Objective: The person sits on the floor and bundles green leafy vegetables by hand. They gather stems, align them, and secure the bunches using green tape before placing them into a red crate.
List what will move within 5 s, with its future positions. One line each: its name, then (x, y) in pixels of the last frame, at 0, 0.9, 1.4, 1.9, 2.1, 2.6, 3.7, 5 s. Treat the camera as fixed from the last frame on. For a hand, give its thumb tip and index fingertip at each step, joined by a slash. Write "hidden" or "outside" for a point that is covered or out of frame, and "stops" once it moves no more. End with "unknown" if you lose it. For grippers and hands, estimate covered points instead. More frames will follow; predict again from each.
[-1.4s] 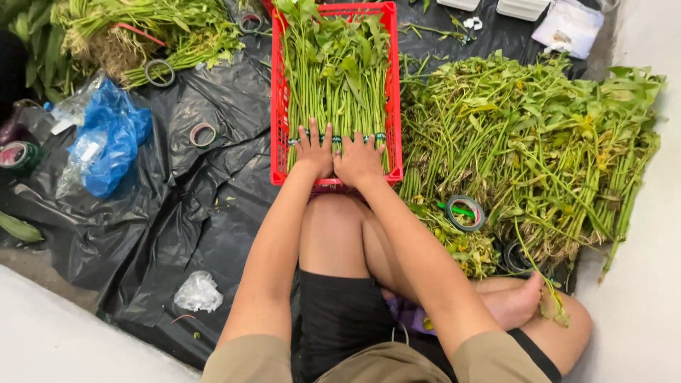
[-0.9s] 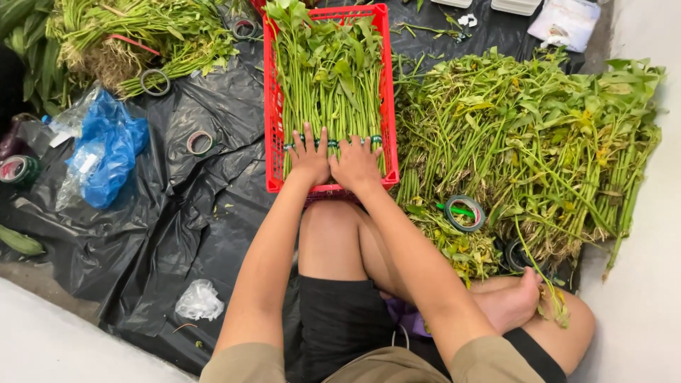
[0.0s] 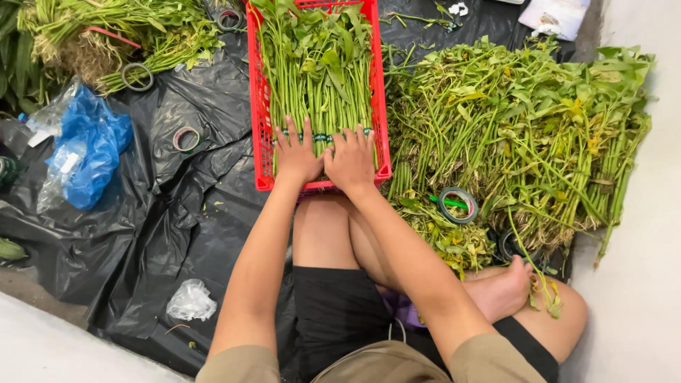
single leafy green stem: (533, 264) (533, 264) (533, 264) (522, 217) (540, 185) outside (658, 139) hidden
left hand: (328, 152)/(305, 121) (333, 146)/(306, 116) (321, 143)/(299, 123) (313, 140)/(295, 124) (313, 138)/(296, 124) (315, 137)/(299, 122) (450, 218)/(451, 219) (464, 242)/(455, 222)
right hand: (332, 147)/(334, 137) (338, 196)/(327, 186) (493, 192)/(491, 186) (503, 231)/(507, 235) (535, 204)/(532, 201) outside/(680, 73) (639, 163)/(641, 159) (569, 191)/(606, 190)

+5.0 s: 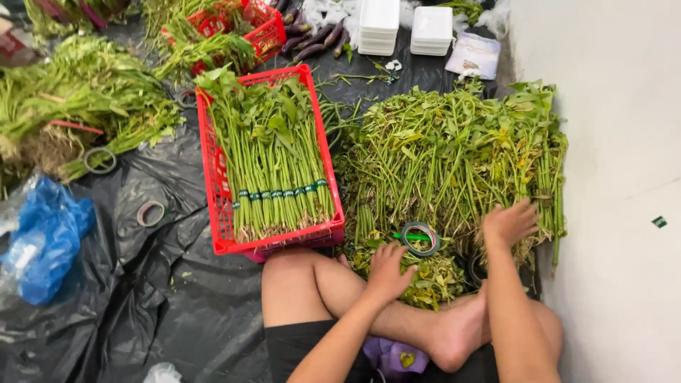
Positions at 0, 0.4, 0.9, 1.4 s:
left hand: (416, 266)/(407, 248) (426, 274)/(408, 239) (426, 269)/(406, 234) (428, 267)/(407, 233)
right hand: (501, 205)/(530, 200) (494, 211)/(518, 207) (490, 209)/(505, 208) (501, 205)/(514, 204)

